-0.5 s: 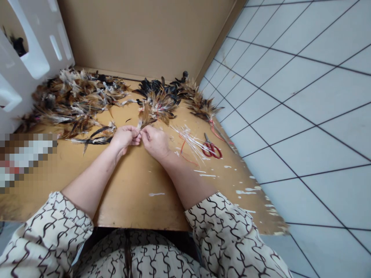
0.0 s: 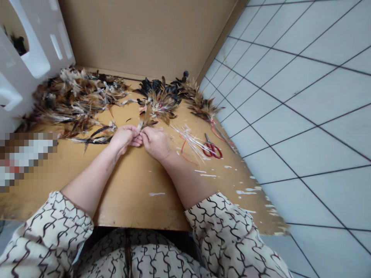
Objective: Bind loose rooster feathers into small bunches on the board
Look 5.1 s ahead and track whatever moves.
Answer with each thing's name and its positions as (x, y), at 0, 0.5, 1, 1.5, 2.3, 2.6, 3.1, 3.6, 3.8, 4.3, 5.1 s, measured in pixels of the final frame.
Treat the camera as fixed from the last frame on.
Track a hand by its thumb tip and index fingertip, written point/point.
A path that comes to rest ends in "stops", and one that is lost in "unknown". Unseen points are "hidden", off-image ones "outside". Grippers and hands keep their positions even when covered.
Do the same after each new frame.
small brown feather bunch: (146, 120) (148, 121) (148, 128) (157, 124) (148, 129) (146, 120) (147, 119) (149, 119) (149, 120) (145, 115) (137, 117)
left hand: (139, 134)/(140, 133) (140, 131)/(138, 133) (133, 136)/(137, 138) (148, 132)/(144, 135) (138, 133)/(140, 137) (139, 129)/(136, 134) (140, 130)/(140, 132) (144, 131)/(141, 133) (142, 133)/(141, 134) (141, 130)/(141, 130) (132, 125)/(131, 130)
right hand: (141, 133)/(140, 136) (141, 131)/(141, 134) (141, 133)/(141, 135) (143, 128)/(148, 135) (144, 129)/(143, 134) (143, 129)/(142, 133) (139, 135)/(139, 135) (140, 129)/(140, 131) (140, 129)/(142, 132) (145, 122)/(145, 130) (138, 132)/(140, 138)

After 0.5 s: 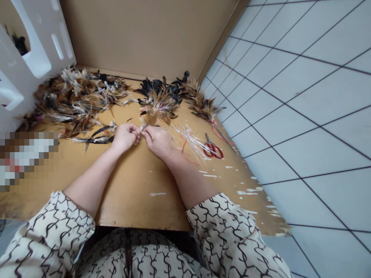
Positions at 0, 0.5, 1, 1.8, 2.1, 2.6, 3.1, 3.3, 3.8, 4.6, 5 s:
small brown feather bunch: (149, 121) (148, 128) (158, 124) (149, 129) (147, 120) (148, 119) (150, 119) (150, 120) (146, 115) (138, 117) (140, 115)
left hand: (141, 131)/(139, 133) (133, 136)/(137, 138) (149, 132)/(145, 135) (139, 133)/(141, 137) (140, 129)/(137, 134) (141, 130)/(141, 132) (145, 131)/(142, 133) (143, 133)/(142, 134) (142, 130)/(142, 129) (133, 125)/(132, 130) (138, 126)/(135, 129)
right hand: (142, 131)/(142, 134) (142, 133)/(141, 135) (144, 128)/(149, 135) (145, 129)/(144, 134) (144, 129)/(143, 133) (140, 134)/(140, 135) (141, 129)/(141, 131) (141, 129)/(143, 132) (146, 122)/(146, 130) (139, 132)/(141, 138) (144, 124)/(143, 130)

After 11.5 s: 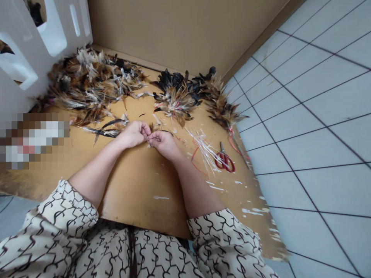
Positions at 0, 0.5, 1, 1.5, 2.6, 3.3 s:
left hand: (146, 140)/(149, 136) (147, 137)/(149, 133) (146, 140)/(149, 142) (145, 143)/(149, 145) stops

